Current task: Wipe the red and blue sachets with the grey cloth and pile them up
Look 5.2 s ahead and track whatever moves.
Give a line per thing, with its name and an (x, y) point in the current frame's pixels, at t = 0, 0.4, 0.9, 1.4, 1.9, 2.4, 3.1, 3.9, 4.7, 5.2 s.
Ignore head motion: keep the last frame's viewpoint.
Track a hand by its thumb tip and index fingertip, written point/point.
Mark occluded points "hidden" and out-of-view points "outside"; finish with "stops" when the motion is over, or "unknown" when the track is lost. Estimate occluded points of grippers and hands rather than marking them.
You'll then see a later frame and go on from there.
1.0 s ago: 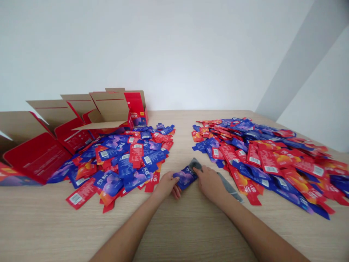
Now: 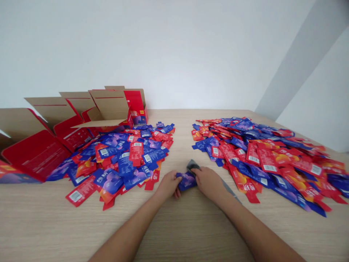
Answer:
grey cloth: (194, 166) (189, 170) (227, 188) (226, 187) (231, 189) (229, 188) (231, 189) (223, 189) (211, 168) (230, 190)
blue sachet: (187, 180) (182, 175) (125, 145) hidden hidden hidden hidden hidden hidden hidden
blue sachet: (201, 145) (201, 145) (201, 145) (205, 145) (192, 160) (189, 162) (192, 162) (187, 187) (188, 168) (192, 181)
left hand: (182, 178)/(183, 179) (179, 174)/(180, 174) (155, 150)/(159, 152) (200, 149)/(200, 143) (181, 166)/(181, 159) (159, 157)/(169, 146) (183, 166)/(184, 154) (184, 183)/(185, 183) (178, 179)/(182, 176) (183, 187)/(189, 188)
right hand: (198, 175)/(192, 171) (193, 182)/(187, 174) (196, 178)/(192, 169) (198, 180)/(187, 175) (201, 183)/(191, 178) (201, 183)/(191, 178) (201, 183)/(191, 177) (191, 184)/(182, 179) (212, 166)/(205, 158) (200, 176)/(191, 171)

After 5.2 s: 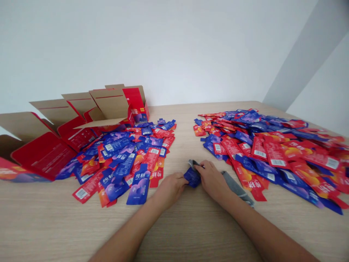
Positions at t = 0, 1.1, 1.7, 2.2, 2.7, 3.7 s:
blue sachet: hidden hidden (211, 141) (192, 146) (188, 173) (190, 173)
left hand: (184, 183)/(190, 184) (137, 190)/(147, 172) (204, 143)/(202, 141) (189, 145)/(190, 148) (188, 175)/(188, 183) (177, 174)/(185, 168)
right hand: (201, 171)/(192, 167) (205, 169)/(197, 163) (204, 169)/(196, 163) (207, 167)/(198, 161) (193, 177)/(184, 170) (208, 164)/(199, 156)

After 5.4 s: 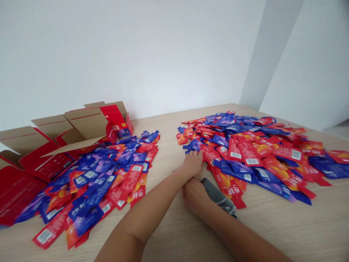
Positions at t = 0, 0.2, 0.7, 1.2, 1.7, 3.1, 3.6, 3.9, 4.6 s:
grey cloth: (215, 194) (214, 194) (218, 192) (213, 195) (221, 190) (221, 192) (220, 191) (204, 201) (222, 191)
red sachet: (208, 154) (207, 154) (169, 178) (168, 195) (174, 187) (115, 159) stops
red sachet: hidden hidden (181, 145) (181, 145) (181, 145) (181, 143) (173, 163) (175, 183) (173, 184)
left hand: (201, 164)/(202, 152) (196, 159)/(200, 150) (168, 177)/(166, 182) (167, 194)/(166, 197) (165, 198)/(169, 195) (175, 153)/(173, 146) (171, 164)/(172, 170) (169, 190)/(170, 193) (162, 194)/(165, 195)
right hand: (185, 187)/(179, 179) (184, 186)/(176, 180) (188, 176)/(181, 168) (184, 187)/(176, 179) (194, 172)/(189, 163) (188, 179)/(183, 174) (189, 176)/(183, 168) (173, 195)/(165, 185) (194, 169)/(189, 161)

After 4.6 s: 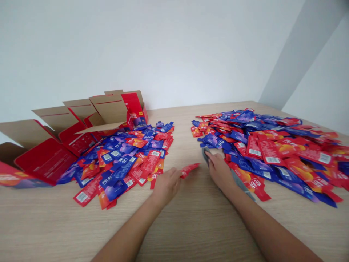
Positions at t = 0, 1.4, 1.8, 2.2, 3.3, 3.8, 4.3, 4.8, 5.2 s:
grey cloth: (239, 182) (232, 185) (230, 184) (231, 184) (239, 184) (228, 185) (226, 186) (232, 184) (232, 182)
blue sachet: (210, 140) (210, 140) (215, 141) (205, 144) (189, 166) (189, 179) (193, 175) (191, 175) (149, 140)
left hand: (180, 177)/(182, 179) (179, 154)/(179, 153) (211, 142)/(209, 132) (201, 144)/(199, 147) (179, 173)/(182, 177) (195, 193)/(196, 188) (186, 193)/(197, 192) (190, 186)/(186, 168) (152, 150)/(151, 148)
right hand: (211, 159)/(206, 152) (200, 174)/(191, 167) (199, 173)/(192, 169) (200, 175)/(191, 168) (210, 168)/(204, 159) (196, 178)/(186, 173) (193, 179)/(185, 175) (202, 169)/(195, 163) (202, 167)/(194, 161)

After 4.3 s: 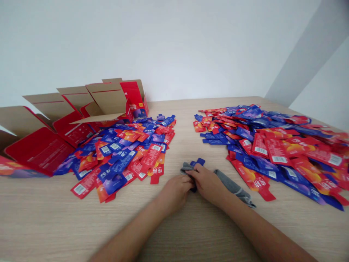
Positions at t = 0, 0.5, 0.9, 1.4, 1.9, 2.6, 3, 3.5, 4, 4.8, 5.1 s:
grey cloth: (229, 183) (234, 181) (235, 180) (233, 180) (236, 181) (224, 184) (227, 184) (243, 180) (236, 181) stops
blue sachet: (195, 171) (194, 172) (152, 133) hidden hidden hidden hidden hidden hidden hidden hidden
blue sachet: hidden (210, 136) (210, 136) (211, 136) (198, 140) (191, 170) (187, 173) (190, 166) (193, 175) (156, 150) hidden
left hand: (187, 190)/(198, 189) (191, 182)/(187, 164) (153, 144)/(151, 143) (209, 144)/(209, 141) (190, 143)/(192, 147) (187, 173)/(185, 176) (188, 174)/(186, 177) (183, 172)/(186, 174) (182, 180)/(191, 173) (158, 149)/(157, 155) (143, 129)/(146, 130)
right hand: (195, 176)/(186, 171) (204, 166)/(196, 158) (204, 164)/(196, 157) (202, 167)/(194, 161) (205, 164)/(197, 157) (193, 176)/(185, 167) (196, 172)/(188, 163) (209, 159)/(205, 154) (201, 166)/(196, 163) (206, 161)/(200, 158) (205, 161)/(200, 158)

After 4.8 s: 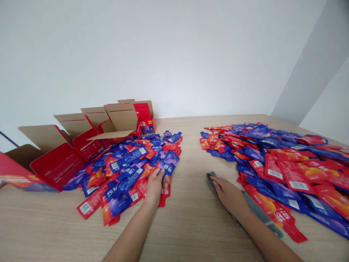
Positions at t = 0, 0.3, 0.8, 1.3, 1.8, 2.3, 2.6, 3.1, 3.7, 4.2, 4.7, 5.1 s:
grey cloth: (256, 209) (255, 209) (255, 209) (255, 206) (245, 207) (256, 210) (258, 210) (245, 209) (250, 209) (255, 208) (253, 206) (252, 206)
blue sachet: (220, 154) (220, 154) (220, 154) (212, 168) (201, 188) (201, 189) (202, 186) (200, 191) (198, 192) hidden hidden hidden
blue sachet: hidden hidden hidden (219, 158) (219, 158) (219, 158) (219, 158) (219, 158) (219, 158) (219, 158) (219, 156) (200, 171)
left hand: (166, 167)/(165, 173) (153, 146)/(155, 147) (224, 157)/(225, 160) unknown
right hand: (216, 182)/(209, 178) (214, 183)/(209, 178) (214, 183)/(208, 181) (216, 184)/(208, 179) (205, 192)/(197, 184) (214, 185)/(209, 179) (218, 179)/(211, 170) (204, 191)/(196, 185) (211, 188)/(204, 180) (216, 187)/(208, 180) (217, 188)/(210, 183) (212, 185)/(205, 175)

